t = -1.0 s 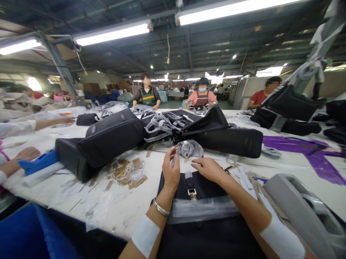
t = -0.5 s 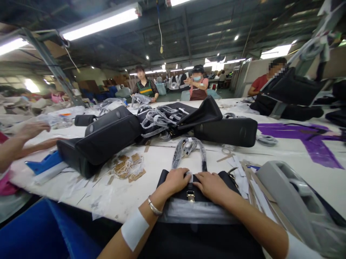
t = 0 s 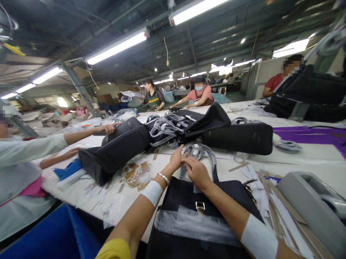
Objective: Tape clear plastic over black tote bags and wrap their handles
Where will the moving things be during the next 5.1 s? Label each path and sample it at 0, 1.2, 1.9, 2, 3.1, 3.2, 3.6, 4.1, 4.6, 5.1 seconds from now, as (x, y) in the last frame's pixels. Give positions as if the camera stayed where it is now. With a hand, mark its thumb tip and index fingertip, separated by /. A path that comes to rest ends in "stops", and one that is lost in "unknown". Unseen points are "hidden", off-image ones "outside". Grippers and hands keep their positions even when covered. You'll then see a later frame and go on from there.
brown hang tag with clear packet and string: hidden hidden (146, 160) (150, 155) (182, 173) (187, 171) (186, 166) (190, 169) (194, 170) (179, 173)
left hand: (187, 155)/(184, 145) (160, 153)/(160, 152) (146, 151)/(147, 151) (147, 148)/(148, 145) (195, 159)/(191, 164) (193, 153)/(191, 158) (192, 148)/(193, 140) (187, 139)/(188, 131) (193, 147)/(193, 140) (180, 166)/(180, 166)
right hand: (186, 162)/(180, 160) (183, 169)/(179, 166) (180, 171)/(176, 169) (180, 168)/(176, 167) (196, 154)/(189, 152) (196, 153)/(189, 150) (187, 162)/(186, 149) (186, 162)/(186, 157) (202, 150)/(198, 152) (203, 149)/(199, 151)

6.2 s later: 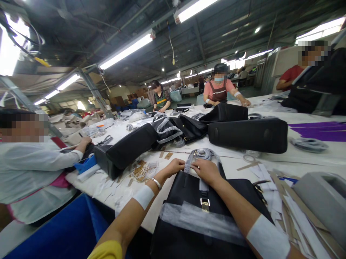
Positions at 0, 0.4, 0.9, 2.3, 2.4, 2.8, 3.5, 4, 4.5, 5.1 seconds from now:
brown hang tag with clear packet and string: hidden hidden hidden (179, 162) (174, 159) (164, 180) (172, 181) stops
left hand: (191, 169)/(188, 170) (176, 159)/(177, 163) (183, 160)/(184, 153) (179, 161)/(178, 162) (173, 159)/(172, 160) (163, 175)/(161, 168) (136, 179)/(139, 179) (158, 158)/(162, 155) (174, 151)/(176, 151) (145, 147)/(148, 144)
right hand: (192, 166)/(191, 166) (197, 168)/(192, 167) (197, 159)/(196, 155) (194, 160)/(193, 155) (193, 162)/(192, 157) (188, 175)/(183, 172) (184, 178)/(180, 176) (183, 177)/(180, 177) (184, 178)/(178, 178) (186, 178)/(180, 178)

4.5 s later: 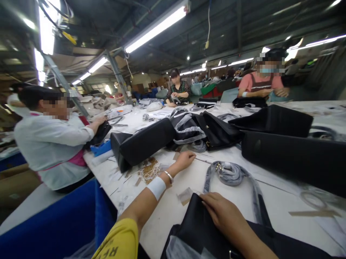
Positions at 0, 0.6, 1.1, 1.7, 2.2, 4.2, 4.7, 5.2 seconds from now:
thin white wrapping sheet: hidden hidden (159, 148) (160, 147) (155, 145) (195, 177) stops
left hand: (192, 157)/(194, 157) (158, 145)/(162, 142) (158, 149)/(156, 146) (157, 146)/(159, 143) (149, 144)/(150, 141) unknown

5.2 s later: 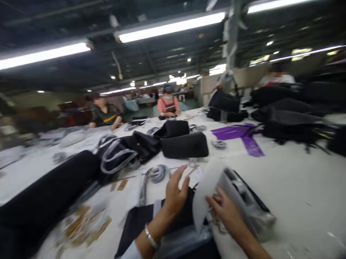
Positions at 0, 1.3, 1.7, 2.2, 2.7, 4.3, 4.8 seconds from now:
long white foam strip: (204, 194) (196, 189) (194, 186) (195, 183) (190, 179) hidden hidden
black tote bag with long flat base: (185, 146) (185, 146) (185, 146) (184, 139) (178, 130) (186, 148) (186, 148)
left hand: (190, 179)/(191, 167) (193, 196)/(195, 185) (192, 191)/(191, 179) (194, 192)/(196, 185) (181, 175)/(185, 173) outside outside
right hand: (203, 194)/(204, 186) (213, 167)/(210, 162) (215, 159)/(212, 158) (203, 145)/(202, 145) (192, 127)/(190, 125) unknown

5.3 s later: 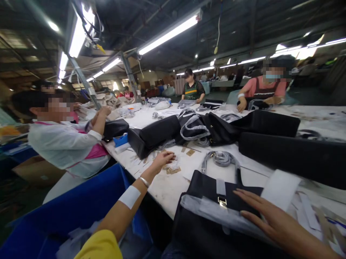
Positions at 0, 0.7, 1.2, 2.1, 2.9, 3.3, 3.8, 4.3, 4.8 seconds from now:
long white foam strip: (279, 191) (279, 191) (272, 195) outside (317, 186) (303, 181) (292, 194) (300, 218) (302, 225)
left hand: (173, 154)/(173, 154) (195, 166)/(191, 160) (247, 189)/(248, 182) (277, 206)/(273, 199) (273, 200)/(271, 183) (273, 203)/(283, 190) (275, 195)/(280, 189) (276, 212)/(290, 197) (280, 214)/(289, 204)
right hand: (244, 213)/(235, 193) (240, 215)/(230, 200) (283, 187)/(292, 178) outside (296, 206)/(294, 200) (287, 204)/(282, 200) (286, 216)/(290, 222) outside outside

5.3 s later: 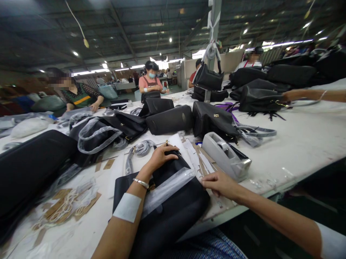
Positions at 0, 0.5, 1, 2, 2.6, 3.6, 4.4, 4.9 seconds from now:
black tote bag with gold clasp and plastic strip: (163, 200) (163, 201) (162, 200) (167, 194) (171, 188) (173, 188) (153, 202) (150, 212)
long white foam strip: (187, 158) (186, 157) (190, 164) (188, 162) (190, 165) (187, 169) hidden hidden
left hand: (178, 157)/(179, 149) (179, 158)/(179, 149) (178, 154)/(179, 150) (171, 145)/(172, 145) (183, 152)/(187, 146) (181, 152)/(182, 154) (175, 156)/(177, 152) (181, 201)/(178, 179)
right hand: (199, 183)/(202, 190) (195, 177)/(196, 183) (204, 187)/(203, 185) (199, 179)/(195, 181) (198, 177)/(196, 182) (200, 179)/(192, 179) (189, 203)/(183, 181) (129, 156)/(125, 155)

